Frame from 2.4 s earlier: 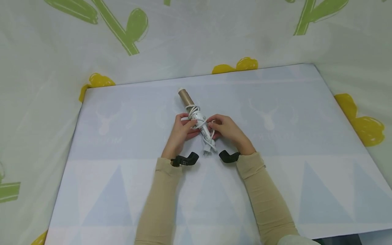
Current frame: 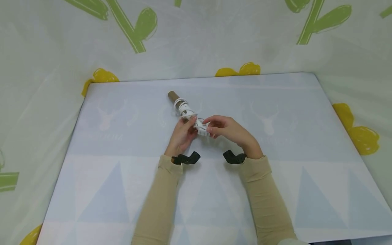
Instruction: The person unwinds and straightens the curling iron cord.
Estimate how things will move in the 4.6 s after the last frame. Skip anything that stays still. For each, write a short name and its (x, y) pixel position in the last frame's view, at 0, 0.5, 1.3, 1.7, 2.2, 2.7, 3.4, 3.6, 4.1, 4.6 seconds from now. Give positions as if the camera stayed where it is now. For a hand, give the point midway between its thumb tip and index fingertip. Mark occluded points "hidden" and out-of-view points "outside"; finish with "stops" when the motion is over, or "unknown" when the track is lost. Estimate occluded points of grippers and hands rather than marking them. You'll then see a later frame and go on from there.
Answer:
left hand: (193, 116) (192, 115) (192, 115) (192, 115) (193, 116) (192, 114) (193, 115) (192, 115) (189, 114) (186, 111)
right hand: (205, 126) (200, 131) (204, 125) (204, 125) (202, 127) (201, 128) (198, 129) (197, 127) (195, 126) (194, 128)

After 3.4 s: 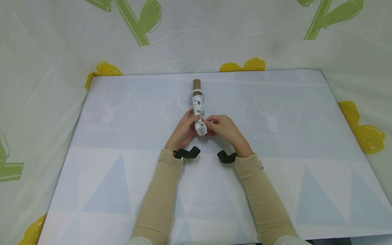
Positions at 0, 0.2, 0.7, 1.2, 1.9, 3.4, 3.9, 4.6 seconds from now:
white and gold curling iron with cord: (198, 106) (197, 105) (195, 105) (194, 104) (194, 104) (197, 105) (209, 108) (211, 107)
left hand: (197, 111) (196, 110) (192, 110) (190, 106) (191, 106) (195, 110) (201, 114) (205, 115)
right hand: (202, 125) (200, 123) (198, 122) (197, 124) (193, 127) (212, 118) (232, 107) (232, 103)

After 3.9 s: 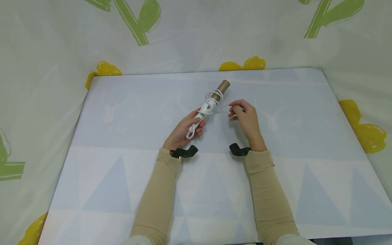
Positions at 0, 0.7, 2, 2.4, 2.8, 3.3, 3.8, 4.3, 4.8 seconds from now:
white and gold curling iron with cord: (208, 107) (210, 106) (213, 106) (216, 108) (218, 112) (220, 113) (223, 116) (224, 118) (225, 120)
left hand: (200, 113) (205, 114) (204, 120) (206, 121) (208, 124) (209, 125) (209, 129) stops
right hand: (231, 106) (231, 102) (239, 103) (241, 104) (246, 104) (252, 102) (260, 98) (264, 95) (267, 93)

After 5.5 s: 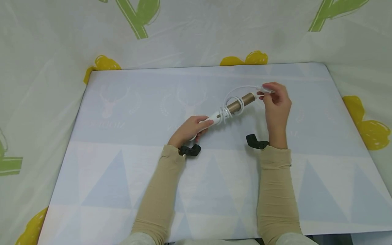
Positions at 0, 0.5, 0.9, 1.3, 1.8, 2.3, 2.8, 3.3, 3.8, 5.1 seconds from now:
white and gold curling iron with cord: (223, 114) (219, 109) (217, 107) (214, 106) (212, 105) (212, 105) (214, 106) (215, 108) (217, 109) (219, 112)
left hand: (209, 126) (209, 121) (206, 121) (204, 120) (203, 118) (203, 118) (203, 119) (204, 121) (205, 122) (208, 123)
right hand: (266, 88) (265, 90) (265, 92) (261, 97) (253, 102) (243, 108) (254, 103) (258, 101) (265, 98) (264, 93)

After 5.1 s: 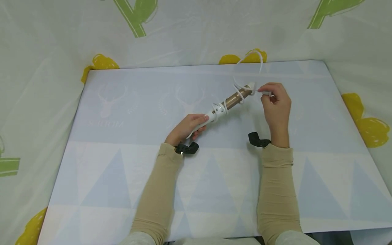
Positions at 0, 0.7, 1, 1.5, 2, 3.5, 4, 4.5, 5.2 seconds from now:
white and gold curling iron with cord: (218, 110) (215, 107) (211, 103) (207, 101) (207, 101) (216, 109) (218, 112) (219, 112) (216, 108)
left hand: (207, 122) (204, 120) (201, 117) (199, 113) (199, 114) (204, 121) (207, 123) (208, 122) (206, 119)
right hand: (263, 91) (264, 93) (266, 95) (267, 99) (265, 100) (264, 89) (270, 86) (268, 83) (272, 82)

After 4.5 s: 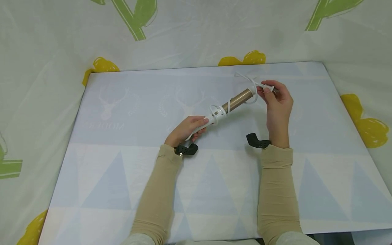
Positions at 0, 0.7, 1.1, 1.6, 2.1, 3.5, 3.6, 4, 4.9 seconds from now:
white and gold curling iron with cord: (218, 114) (215, 109) (212, 106) (209, 102) (209, 102) (216, 108) stops
left hand: (207, 124) (205, 121) (203, 118) (202, 115) (202, 115) (207, 120) stops
right hand: (266, 84) (270, 83) (281, 83) (296, 84) (300, 85) (269, 84) unknown

